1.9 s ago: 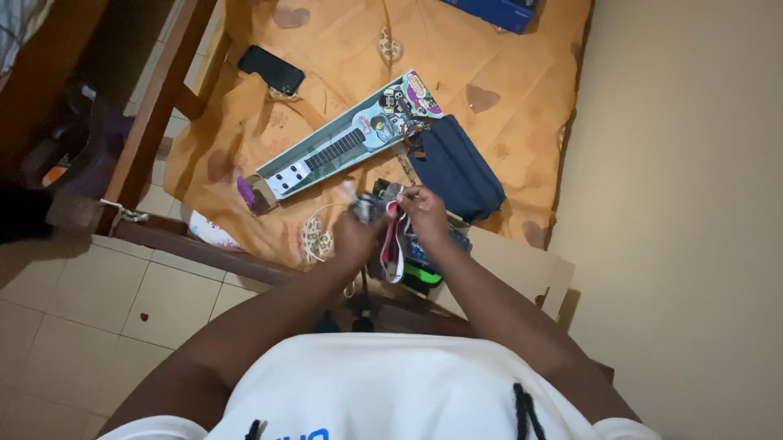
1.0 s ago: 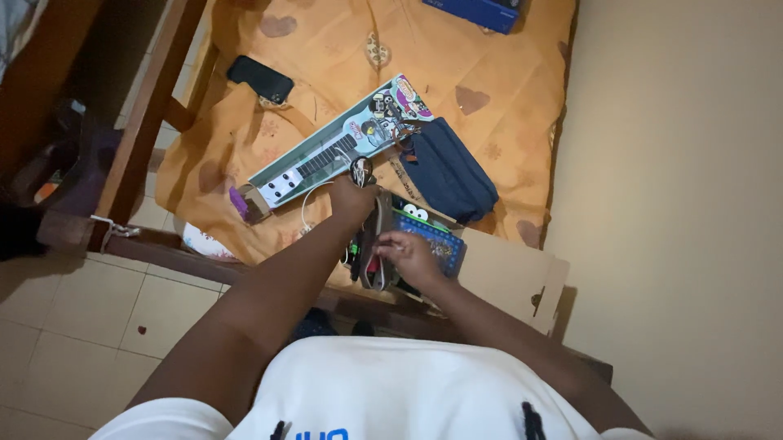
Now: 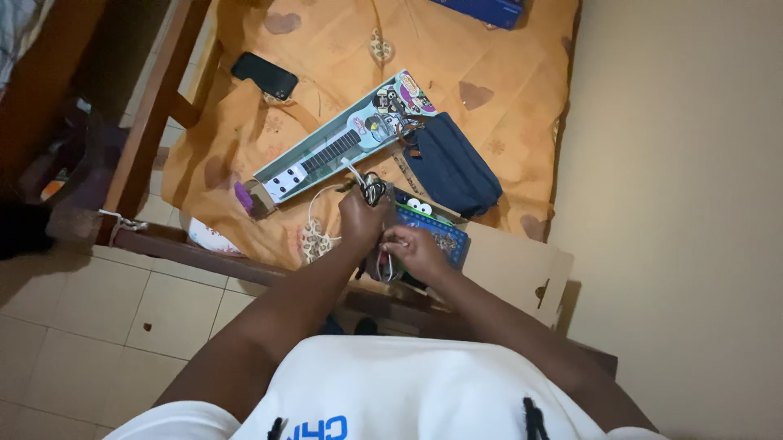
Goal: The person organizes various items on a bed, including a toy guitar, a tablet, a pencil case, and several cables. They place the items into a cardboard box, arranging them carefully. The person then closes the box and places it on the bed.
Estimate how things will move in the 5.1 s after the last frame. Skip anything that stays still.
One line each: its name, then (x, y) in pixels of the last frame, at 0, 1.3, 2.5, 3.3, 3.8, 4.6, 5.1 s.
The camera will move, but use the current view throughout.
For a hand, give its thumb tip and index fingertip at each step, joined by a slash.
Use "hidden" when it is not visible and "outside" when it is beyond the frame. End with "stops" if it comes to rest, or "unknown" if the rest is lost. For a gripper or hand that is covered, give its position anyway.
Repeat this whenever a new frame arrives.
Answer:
grey zip wallet with red lining: (385, 235) (382, 228) (388, 226) (388, 223) (391, 221) (395, 190) (406, 161)
bundle of black and white cables: (371, 189) (359, 229) (358, 217) (358, 221) (372, 206) (330, 205) (306, 208)
left hand: (385, 200)/(374, 196) (387, 245)/(368, 240) (385, 230)/(366, 219) (383, 237)/(362, 231) (398, 220)/(378, 212) (359, 206)/(355, 209) (333, 206)/(332, 211)
right hand: (385, 247)/(382, 243) (390, 253)/(390, 230) (391, 232)/(395, 229) (386, 246)/(397, 229) (390, 255)/(392, 255) (404, 220)/(411, 216) (431, 172)/(422, 166)

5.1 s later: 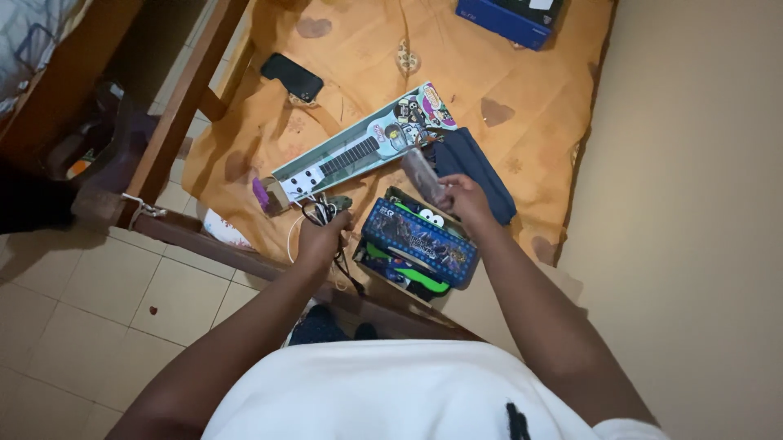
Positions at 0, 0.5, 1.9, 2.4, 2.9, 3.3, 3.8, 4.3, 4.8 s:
blue patterned pencil case: (420, 242) (420, 242) (470, 156) (440, 145) stops
green kids' tablet: (412, 268) (412, 268) (412, 268) (414, 238) (459, 193) (494, 152) (484, 177) stops
bundle of black and white cables: (322, 214) (377, 221) (314, 209) (324, 200) (300, 190) (313, 200) (335, 218) (348, 228) (312, 215)
olive green wristwatch: (339, 204) hidden (331, 198) (346, 191) (322, 176) (325, 182) (355, 198) (385, 214) (503, 188)
left hand: (348, 214)/(347, 219) (411, 237)/(402, 215) (349, 215)/(340, 214) (356, 205)/(353, 202) (334, 188)/(333, 185) (335, 194)/(332, 192) (354, 211)/(361, 212) (377, 228)/(375, 233) (335, 202)/(338, 213)
right hand: (447, 188)/(439, 181) (432, 219)/(413, 210) (447, 196)/(480, 155) (417, 290)/(424, 224) (447, 261)/(452, 200) (469, 203)/(488, 151) (421, 203)/(429, 172) (400, 224)/(395, 204) (490, 180)/(480, 180)

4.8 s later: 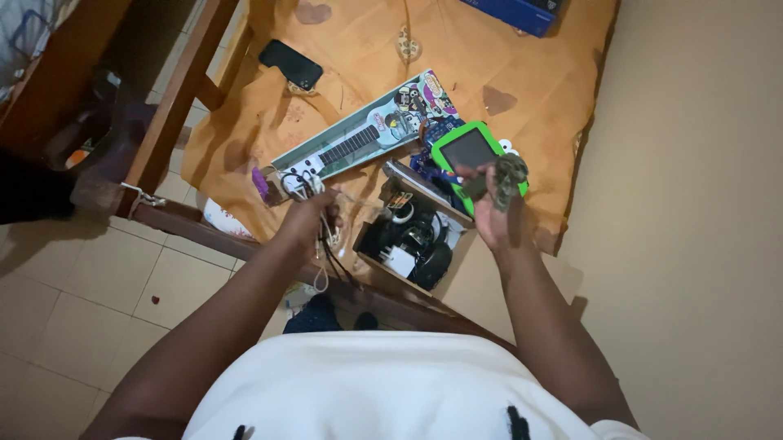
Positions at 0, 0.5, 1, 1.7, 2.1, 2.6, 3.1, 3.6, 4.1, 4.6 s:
bundle of black and white cables: (312, 205) (312, 206) (315, 210) (319, 214) (318, 213) (328, 213) (333, 213) (338, 219) stops
olive green wristwatch: (504, 178) (445, 221) (444, 232) (448, 210) (442, 228) (445, 226) (454, 230) (455, 229) (451, 229) (446, 228)
metal link wristwatch: (355, 208) (348, 207) (352, 211) (359, 215) (357, 214) (362, 215) (364, 217) (365, 219) (364, 222) (373, 228)
left hand: (335, 193)/(338, 203) (330, 187)/(333, 190) (332, 191)/(331, 196) (338, 195)/(335, 204) (334, 195)/(332, 204) (344, 195)/(340, 206) (350, 198)/(345, 212) (357, 200)/(353, 212) (355, 202)/(357, 213) (376, 209)/(383, 221)
right hand: (491, 170)/(481, 170) (453, 227)/(451, 208) (462, 214)/(446, 213) (463, 224)/(464, 197) (448, 248)/(450, 219) (460, 229)/(458, 219) (437, 260)/(450, 226) (430, 249)/(454, 213) (435, 238)/(443, 221) (392, 224)/(381, 220)

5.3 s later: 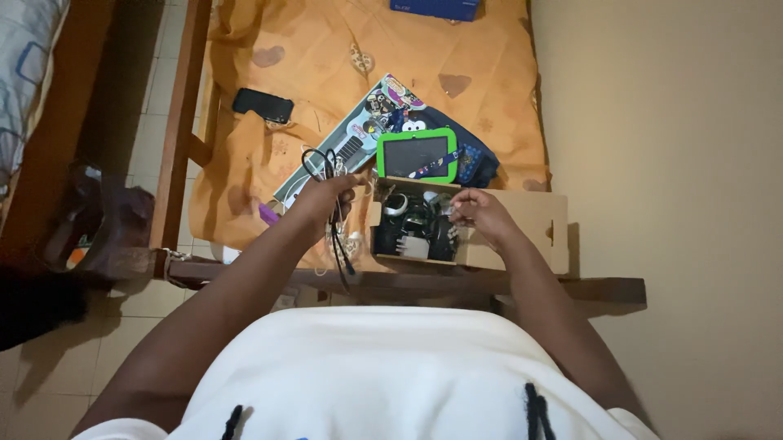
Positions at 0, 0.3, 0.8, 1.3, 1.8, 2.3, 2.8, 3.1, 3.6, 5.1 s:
bundle of black and white cables: (330, 202) (318, 206) (319, 206) (344, 196) (377, 192) (371, 179) (372, 179) (362, 190) (348, 199) (346, 235)
metal link wristwatch: (454, 224) (454, 235) (461, 242) (450, 207) hidden hidden hidden hidden hidden hidden
white charging cable: hidden hidden hidden hidden hidden hidden (378, 171) (388, 189) (437, 182) (466, 105)
left hand: (355, 178)/(361, 185) (345, 182)/(353, 190) (347, 183)/(355, 189) (369, 171)/(377, 183) (396, 166)/(404, 178) (382, 166)/(390, 156) (358, 180)/(393, 137) (364, 194)/(395, 148) (361, 189)/(382, 175) (348, 184)/(327, 138)
right hand: (455, 202)/(450, 202) (456, 218)/(453, 217) (464, 223)/(457, 224) (475, 181)/(471, 183) (410, 204)/(398, 184) (475, 158)/(471, 161) (404, 164)/(407, 168) (388, 180)/(387, 183) (457, 135)/(456, 140) (522, 40)/(521, 49)

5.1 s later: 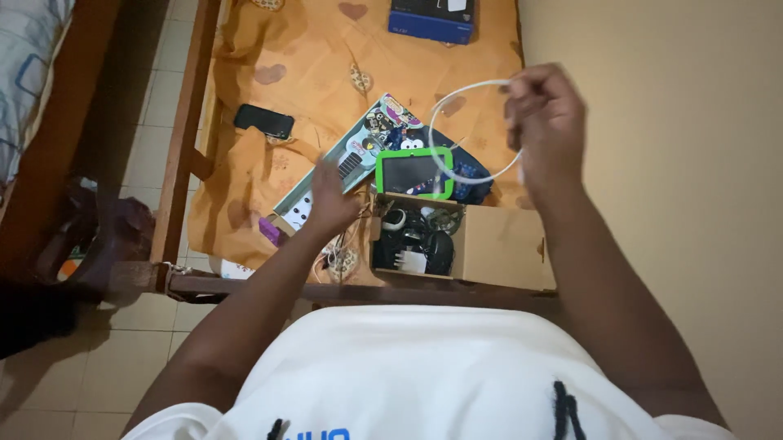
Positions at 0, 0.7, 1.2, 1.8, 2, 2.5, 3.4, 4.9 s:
white charging cable: (471, 132) (469, 148) (397, 192) (379, 190) (401, 210) (432, 199) (450, 217) (438, 220)
left hand: (352, 199)/(333, 155) (414, 188)/(407, 208) (370, 126)/(386, 150) (375, 145)/(368, 140) (384, 168)/(379, 156) (427, 230)/(440, 217) (434, 224)/(431, 224) (415, 242)/(432, 216)
right hand: (523, 76)/(522, 83) (552, 106)/(541, 109) (411, 222)/(410, 230) (381, 224)/(380, 225) (411, 220)/(408, 217) (429, 206)/(425, 197) (473, 213)/(463, 201) (451, 232)/(451, 230)

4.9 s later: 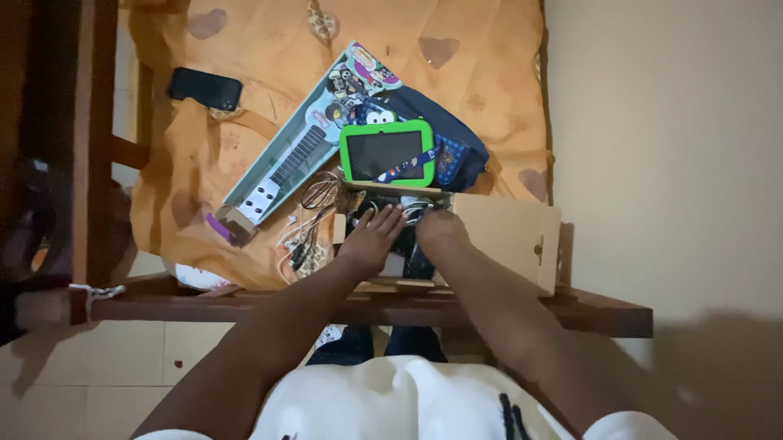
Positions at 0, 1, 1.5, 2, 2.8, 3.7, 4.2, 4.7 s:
bundle of black and white cables: (311, 222) (297, 228) (285, 266) stops
white charging cable: (415, 211) (430, 217) stops
thin white cable: (291, 238) (283, 241) (244, 239) (160, 185) (266, 236) (197, 227) (144, 225) (184, 259)
left hand: (381, 247)/(402, 215) (292, 229)/(292, 227) (237, 217)/(241, 211) (88, 182)/(94, 171) (264, 264)/(275, 272) (176, 171)/(204, 178) (109, 161)/(144, 125) (213, 210)/(198, 175)
right hand: (429, 229)/(430, 225) (383, 227)/(371, 218) (283, 220)/(278, 212) (287, 204)/(293, 179) (287, 146)/(294, 144) (233, 190)/(237, 190) (211, 217)/(221, 234) (275, 228)/(278, 229)

